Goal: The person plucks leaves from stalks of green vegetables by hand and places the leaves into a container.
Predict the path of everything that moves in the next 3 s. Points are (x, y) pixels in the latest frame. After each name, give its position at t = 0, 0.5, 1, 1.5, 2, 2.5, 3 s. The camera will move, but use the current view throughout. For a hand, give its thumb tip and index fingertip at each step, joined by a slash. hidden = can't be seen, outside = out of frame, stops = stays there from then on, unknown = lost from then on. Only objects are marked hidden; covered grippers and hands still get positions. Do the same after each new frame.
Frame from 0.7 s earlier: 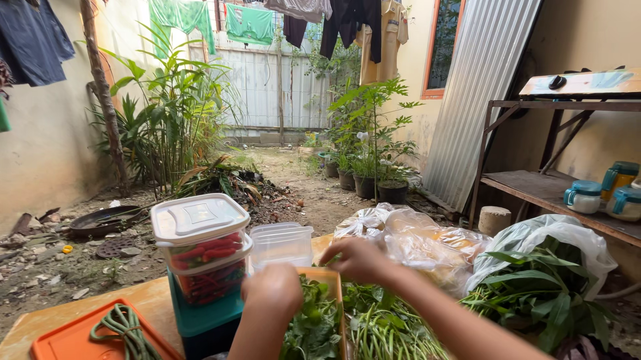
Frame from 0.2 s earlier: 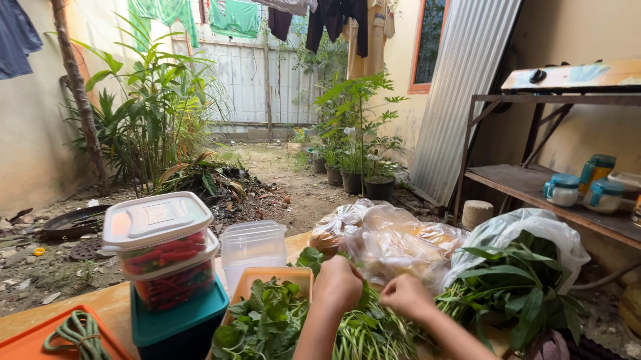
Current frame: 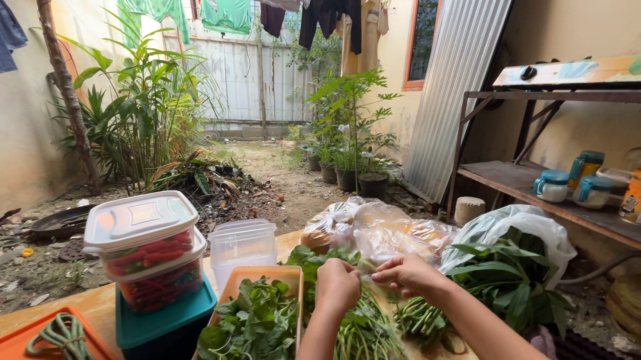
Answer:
green leafy vegetable stalk: (365, 270) (362, 255) (355, 259) (358, 253) (350, 225) (329, 262) (349, 272)
left hand: (356, 274)/(354, 274) (358, 269)/(356, 266) (352, 265)/(352, 265) (354, 254)/(355, 253) (336, 280)/(340, 277) (318, 281)/(322, 283) (337, 275)/(342, 273)
right hand: (377, 278)/(381, 276) (375, 249)/(369, 245) (365, 258)/(367, 254) (356, 243)/(354, 252) (364, 204)/(356, 210) (326, 238)/(328, 242) (376, 280)/(378, 290)

